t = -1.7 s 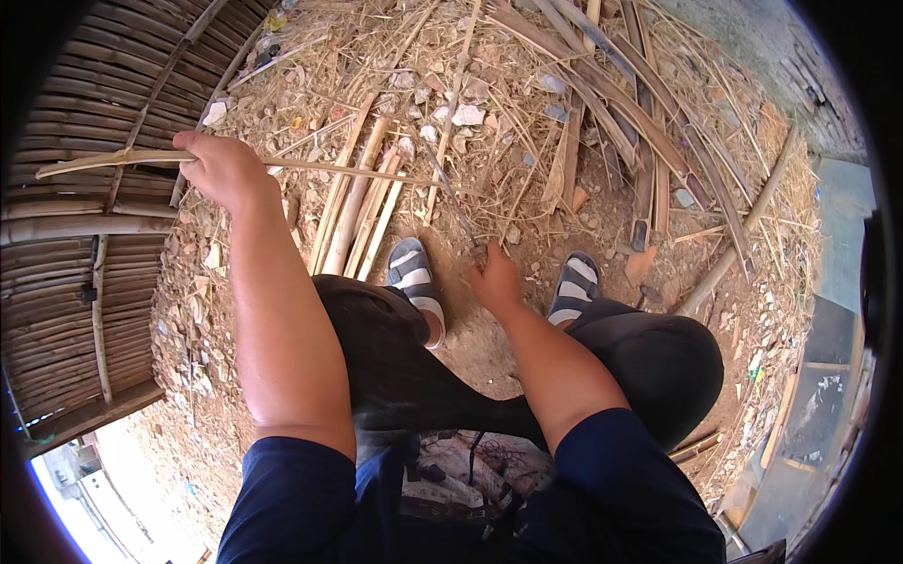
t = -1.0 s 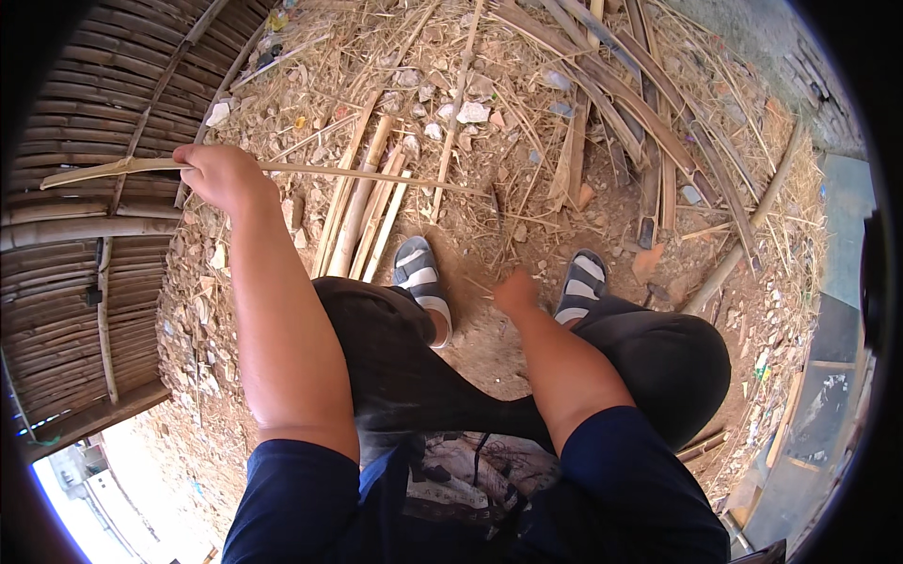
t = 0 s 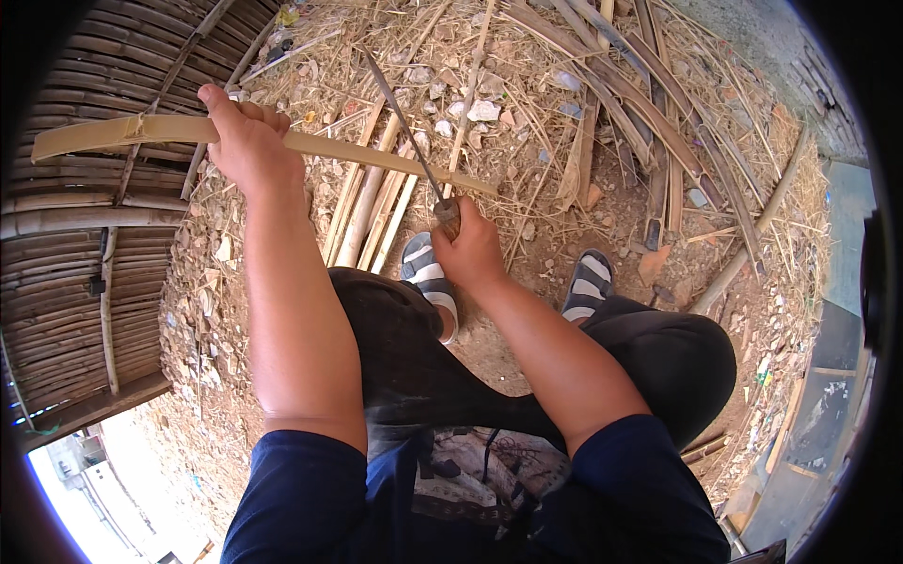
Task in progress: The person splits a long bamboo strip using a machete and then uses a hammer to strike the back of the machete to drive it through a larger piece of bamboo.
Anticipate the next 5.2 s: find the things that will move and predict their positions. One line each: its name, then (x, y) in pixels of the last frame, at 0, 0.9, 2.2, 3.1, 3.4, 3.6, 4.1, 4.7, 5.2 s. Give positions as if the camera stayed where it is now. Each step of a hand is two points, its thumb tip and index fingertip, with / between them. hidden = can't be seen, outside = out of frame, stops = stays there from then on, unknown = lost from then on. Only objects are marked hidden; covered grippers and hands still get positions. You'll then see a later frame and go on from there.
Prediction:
long pale bamboo strip: (299, 142) (316, 131) (329, 133) (318, 135) (311, 140) (308, 147) (308, 151) (308, 157) (308, 149)
machete with wooden handle: (419, 155) (460, 179) (445, 167) (464, 193) (424, 161) (435, 195) (437, 201) (440, 202) (414, 163)
left hand: (205, 88)/(236, 118) (229, 56)/(257, 102) (270, 43)/(270, 108) (221, 55)/(251, 106) (153, 140)/(244, 112) (151, 162)/(240, 119) (158, 140)/(235, 129) (176, 112)/(235, 115) (182, 104)/(231, 120)
right hand: (437, 232)/(449, 218) (473, 241)/(484, 228) (464, 232)/(470, 217) (478, 257)/(486, 245) (443, 234)/(453, 220) (453, 255)/(463, 241) (452, 259)/(465, 242) (462, 258)/(472, 246) (441, 242)/(452, 226)

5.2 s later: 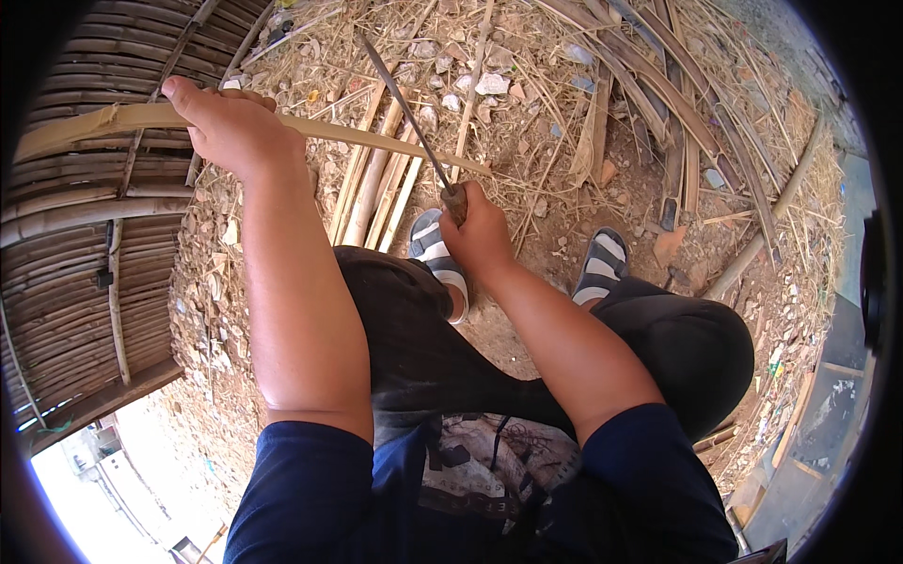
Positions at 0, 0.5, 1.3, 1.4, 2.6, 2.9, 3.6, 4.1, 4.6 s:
machete with wooden handle: (420, 138) (419, 131) (457, 169) (457, 173) (457, 173) (453, 160) (452, 156) (459, 169) (399, 119)
left hand: (168, 91)/(221, 103) (180, 77)/(223, 96) (195, 61)/(223, 104) (195, 64)/(222, 106) (213, 52)/(236, 95) (217, 43)/(233, 89) (222, 42)/(235, 89) (221, 45)/(233, 93) (228, 40)/(239, 89)
right hand: (450, 220)/(461, 203) (447, 214)/(460, 200) (471, 231)/(482, 217) (476, 234)/(486, 220) (473, 236)/(485, 222) (468, 224)/(478, 211) (466, 224)/(476, 212) (477, 229)/(488, 219) (433, 201)/(442, 180)

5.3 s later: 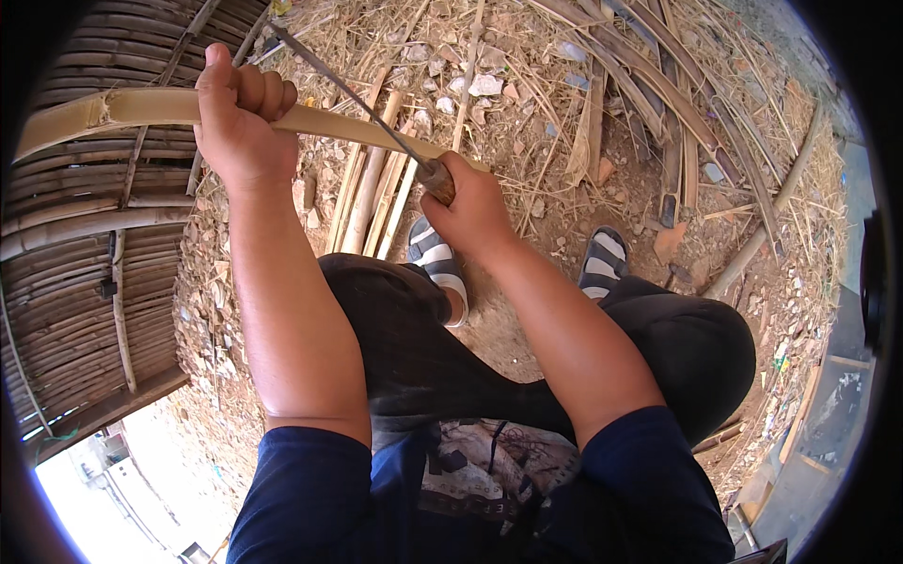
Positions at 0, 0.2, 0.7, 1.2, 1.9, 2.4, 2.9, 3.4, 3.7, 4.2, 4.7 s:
long pale bamboo strip: (306, 121) (301, 125) (307, 122) (309, 119) (310, 117) (306, 117) (304, 123) (290, 131) (294, 126) (309, 118) (286, 125)
machete with wooden handle: (381, 124) (485, 192) (393, 151) (428, 143) (413, 130) (443, 138) (469, 163) (420, 126) (477, 166) (451, 153) (416, 151)
left hand: (218, 49)/(229, 104) (211, 56)/(224, 107) (217, 51)/(230, 103) (228, 45)/(236, 97) (244, 41)/(246, 97) (246, 47)/(252, 103) (240, 52)/(252, 107) (234, 57)/(248, 113) (225, 60)/(243, 110) (220, 52)/(234, 111) (153, 97)/(225, 105)
right hand: (432, 199)/(436, 179) (498, 241)/(506, 231) (435, 211)/(441, 195) (451, 213)/(456, 196) (443, 207)/(446, 191) (462, 209)/(470, 194) (474, 228)/(484, 220) (439, 208)/(450, 199) (477, 233)/(486, 232) (458, 220)/(470, 217) (433, 221)/(439, 206)

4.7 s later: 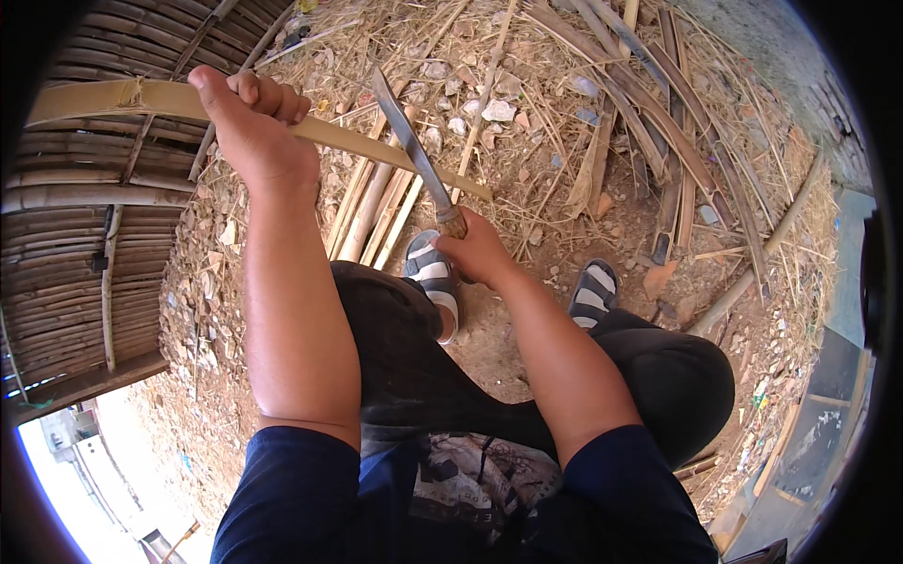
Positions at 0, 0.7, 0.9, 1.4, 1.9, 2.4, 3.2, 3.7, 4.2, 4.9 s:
long pale bamboo strip: (313, 130) (291, 132) (295, 127) (304, 132) (315, 115) (332, 113) (310, 125) (321, 121) (323, 127) (324, 118)
machete with wooden handle: (426, 169) (433, 183) (388, 179) (425, 183) (493, 137) (475, 115) (488, 113) (460, 149) (478, 183) (461, 167)
left hand: (184, 77)/(255, 99) (164, 136)/(230, 110) (166, 130)/(236, 103) (155, 139)/(237, 103) (121, 180)/(156, 163) (130, 182)/(164, 167) (174, 155)/(248, 114) (187, 144)/(259, 112) (186, 152)/(255, 115) (164, 138)/(256, 96)
right hand: (436, 240)/(442, 225) (440, 249)/(453, 236) (418, 249)/(428, 231) (440, 255)/(451, 240) (472, 210)/(484, 200) (478, 197)/(490, 181) (458, 192)/(473, 184) (458, 225)/(472, 212) (474, 243)/(490, 236) (464, 237)/(477, 223)

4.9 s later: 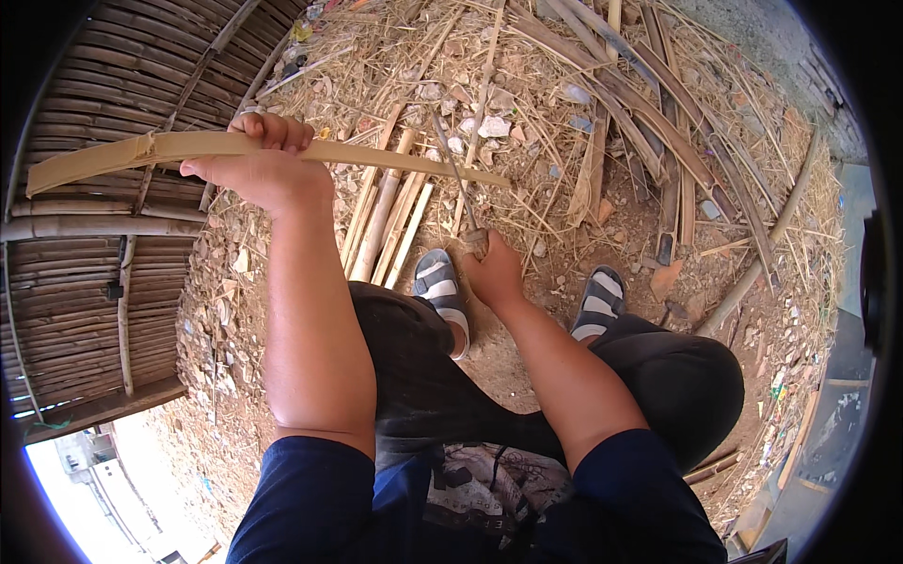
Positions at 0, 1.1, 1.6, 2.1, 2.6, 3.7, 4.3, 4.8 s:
long pale bamboo strip: (322, 151) (313, 160) (312, 161) (316, 163) (327, 159) (336, 157) (341, 156) (275, 171)
machete with wooden handle: (460, 186) (450, 194) (467, 206) (470, 209) (424, 190) (428, 170) (451, 172) (527, 190)
left hand: (175, 176)/(257, 134) (170, 181)/(249, 145) (169, 182)/(247, 145) (171, 181)/(251, 148) (166, 195)/(261, 143) (171, 160)/(276, 126) (189, 132)/(281, 131) (153, 159)/(218, 147)
right hand: (467, 254)/(480, 239) (461, 260)/(472, 247) (478, 267)/(490, 259) (484, 271)/(496, 262) (454, 259)/(464, 244) (445, 244)/(453, 228) (459, 239)/(463, 230) (507, 240)/(516, 239)

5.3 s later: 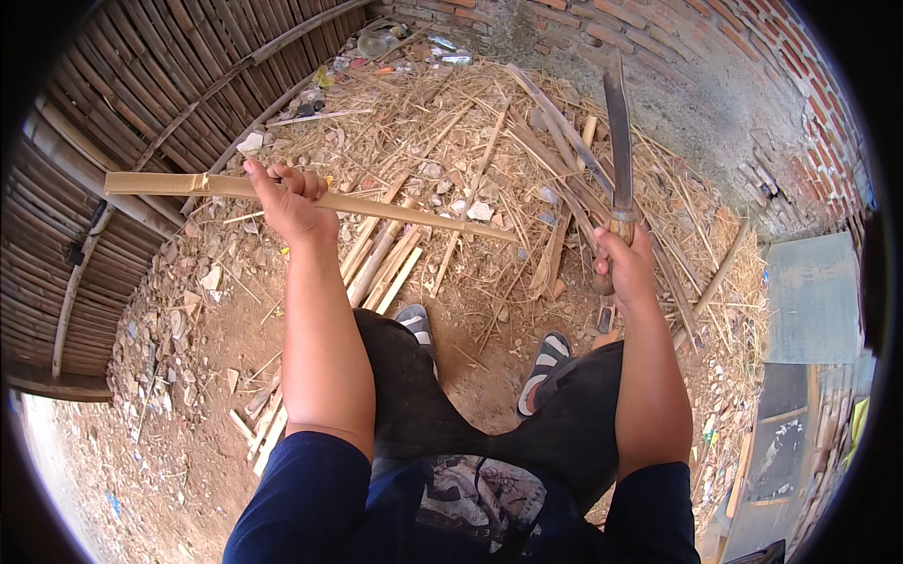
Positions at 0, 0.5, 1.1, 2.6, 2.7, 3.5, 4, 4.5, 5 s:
long pale bamboo strip: (333, 202) (312, 236) (297, 393) hidden hidden hidden hidden hidden hidden
machete with wooden handle: (622, 176) (646, 226) (665, 239) (650, 242) (648, 241) (603, 206) (637, 230) (649, 231) (697, 235)
left hand: (239, 165)/(278, 173) (173, 265)/(209, 243) (290, 409)/(293, 421) outside outside (560, 539)/(571, 527) outside unknown
right hand: (599, 230)/(606, 229) (620, 251)/(620, 256) (635, 258)/(638, 265) (620, 250)/(618, 257) (619, 248)/(617, 256) (574, 234)/(575, 239) (609, 253)/(611, 257) (625, 259)/(623, 264) (670, 259)/(671, 262)

